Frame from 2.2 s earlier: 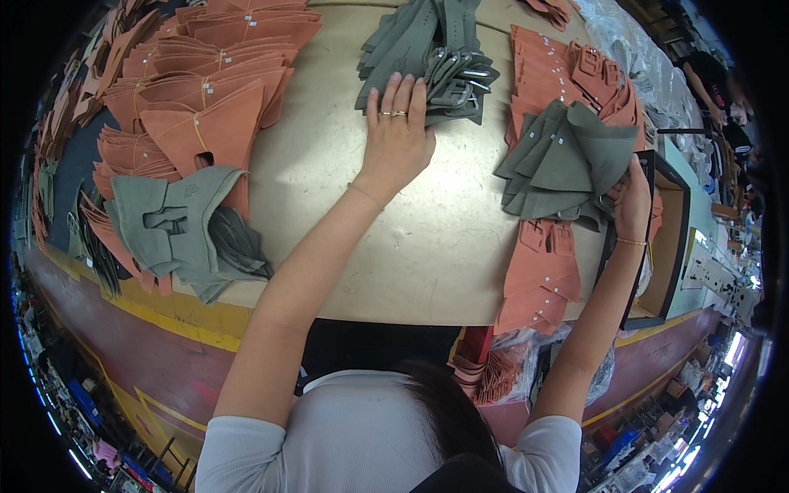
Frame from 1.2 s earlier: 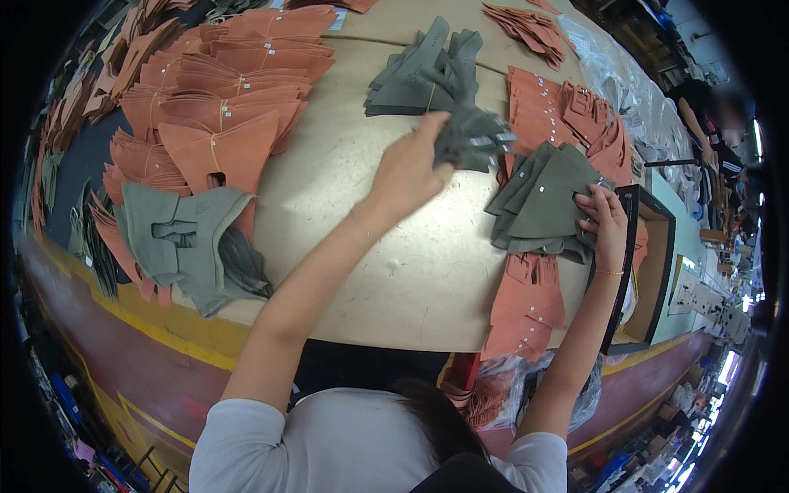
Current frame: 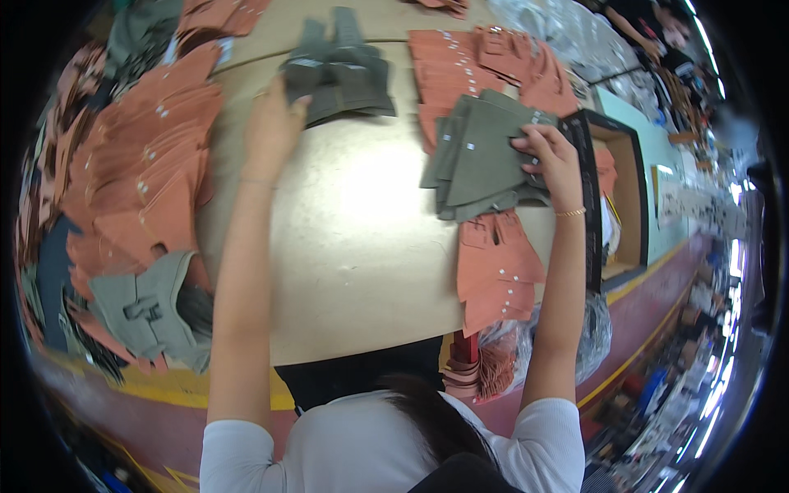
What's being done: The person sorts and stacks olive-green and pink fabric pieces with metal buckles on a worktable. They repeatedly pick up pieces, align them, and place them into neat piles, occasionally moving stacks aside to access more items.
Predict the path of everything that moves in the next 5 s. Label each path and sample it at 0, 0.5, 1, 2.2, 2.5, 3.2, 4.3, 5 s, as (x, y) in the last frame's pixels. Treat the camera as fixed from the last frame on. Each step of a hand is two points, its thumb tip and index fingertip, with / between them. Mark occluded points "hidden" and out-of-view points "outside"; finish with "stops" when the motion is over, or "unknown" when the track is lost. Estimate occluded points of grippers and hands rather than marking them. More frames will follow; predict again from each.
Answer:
stack of olive-green buckled pieces: (487, 154) (496, 157) (499, 154) (520, 139) (517, 136) (496, 78) (327, 161) (321, 158)
olive-green buckled piece: hidden hidden hidden hidden hidden hidden (464, 143) outside
left hand: (310, 96)/(285, 71) (344, 140)/(317, 100) (445, 162)/(426, 140) (508, 198)/(523, 135) (500, 189)/(518, 135) (507, 194)/(565, 115) (330, 208)/(313, 147) (351, 246)/(333, 207)
right hand: (532, 130)/(523, 130) (568, 200)/(544, 197) (567, 185)/(533, 180) (582, 164)/(557, 153) (560, 141)/(552, 139) (583, 135)/(558, 102) (506, 134)/(528, 122) outside

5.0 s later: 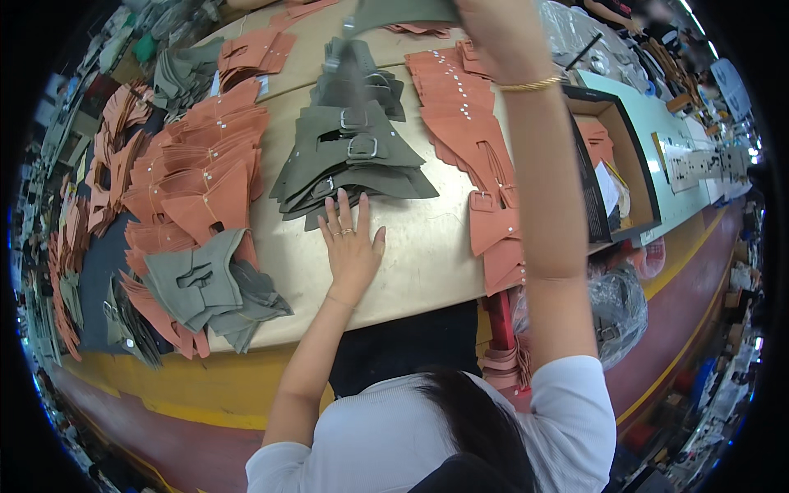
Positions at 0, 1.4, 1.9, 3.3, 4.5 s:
olive-green buckled piece: (388, 18) (343, 132) stops
thick stack of olive-green pieces: hidden (590, 320) (583, 336) (569, 331) (588, 334)
left hand: (381, 231)/(362, 196) (359, 222)/(345, 196) (359, 224)/(347, 199) (359, 224)/(348, 200) (367, 227)/(354, 203)
right hand: outside (599, 313)/(620, 314) (585, 328)/(589, 323) (577, 335)/(588, 324) (592, 343)/(612, 334)

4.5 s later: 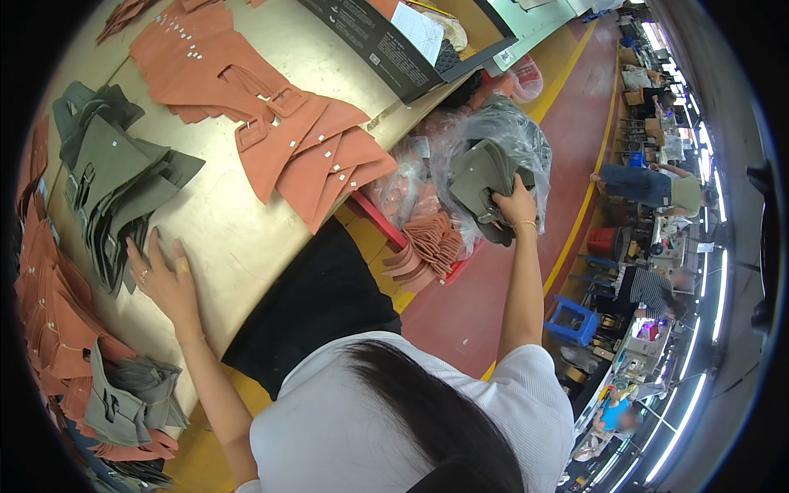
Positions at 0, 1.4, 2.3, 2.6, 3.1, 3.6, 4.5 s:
thick stack of olive-green pieces: (487, 187) (246, 229) (183, 288) (187, 294) (182, 294) (184, 294) (180, 286)
olive-green buckled piece: hidden hidden (163, 299) (163, 299) (165, 300) (164, 302) (157, 314)
left hand: (175, 242)/(152, 229) (173, 399)/(141, 282) (132, 322)/(130, 301) (135, 339)/(137, 319) (137, 343)/(145, 323) (146, 343)/(145, 324) (166, 380)/(160, 368)
right hand: (495, 195)/(516, 176) (290, 194)/(269, 161) (224, 304)/(199, 281) (218, 283)/(199, 269) (209, 313)/(182, 300) (205, 337)/(164, 314) (220, 327)/(182, 296)

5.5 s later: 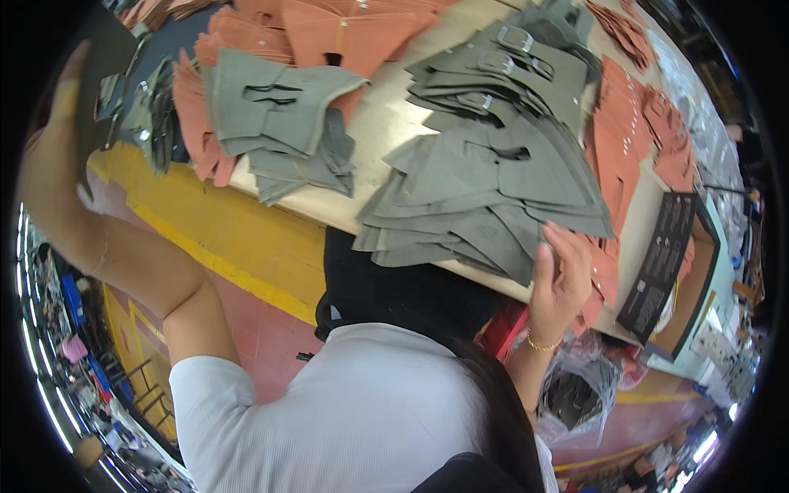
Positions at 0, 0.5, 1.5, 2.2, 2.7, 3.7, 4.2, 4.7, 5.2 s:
olive-green buckled piece: (105, 80) (294, 93) (283, 83) (283, 83) (283, 83) hidden hidden hidden hidden
olive-green buckled piece: (499, 160) (499, 160) (499, 159) (327, 74) (157, 48) (301, 68) (301, 68) (301, 68) hidden
olive-green buckled piece: hidden hidden hidden (517, 169) (517, 169) (513, 168) (518, 170) (149, 37) (276, 69)
right hand: (539, 247)/(547, 233) (545, 253)/(552, 241) (516, 243)/(521, 229) (521, 249)/(525, 235) (513, 247)/(516, 233) (505, 257)/(511, 242) (505, 256)/(508, 241) (503, 254)/(507, 241) (502, 242)/(507, 220)

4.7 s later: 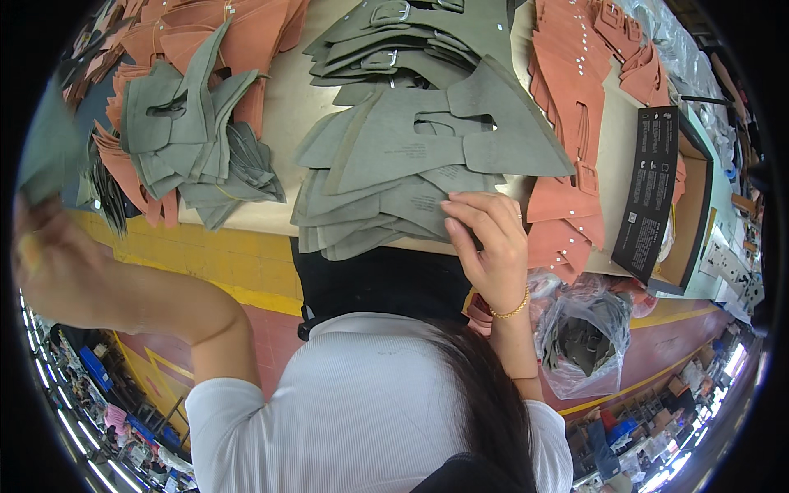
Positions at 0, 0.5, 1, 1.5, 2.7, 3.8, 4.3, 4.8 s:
thick stack of olive-green pieces: (407, 173) (407, 173) (396, 189) (406, 180) (399, 189) stops
olive-green buckled piece: (49, 148) (173, 108) (173, 108) (173, 108) (173, 108) hidden hidden hidden
olive-green buckled piece: (446, 129) (446, 129) (448, 129) outside (408, 14) stops
olive-green buckled piece: hidden hidden hidden (408, 141) (408, 140) (174, 104) (168, 112) (168, 112)
right hand: (451, 222)/(450, 208) (446, 210)/(443, 184) (440, 166)/(424, 139) outside (543, 80)/(506, 64) (540, 141)/(519, 128) (504, 144)/(496, 128) (502, 153)/(497, 139)

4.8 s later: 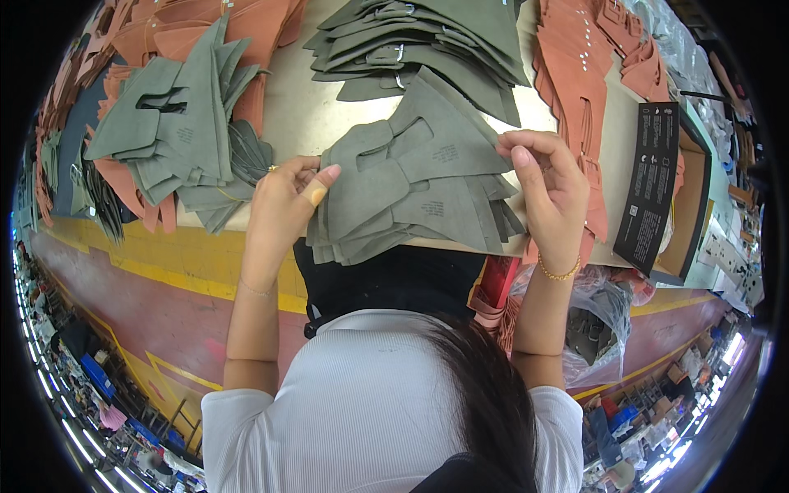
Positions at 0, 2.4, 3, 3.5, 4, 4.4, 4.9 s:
olive-green buckled piece: hidden (134, 87) (160, 106) (160, 106) hidden hidden hidden
olive-green buckled piece: hidden (403, 170) (403, 170) (373, 157) (243, 109) (159, 89) (159, 89)
olive-green buckled piece: hidden hidden hidden hidden (411, 184) (411, 184) (386, 179)
left hand: (334, 173)/(317, 169) (62, 135)/(59, 117) (305, 192)/(304, 197) (317, 163)/(310, 144) unknown
right hand: (514, 151)/(508, 137) (507, 181)/(506, 167) (495, 177)/(495, 163) (498, 180)/(497, 165) (504, 194)/(504, 181) (500, 194)/(502, 181) (511, 192)/(511, 180)

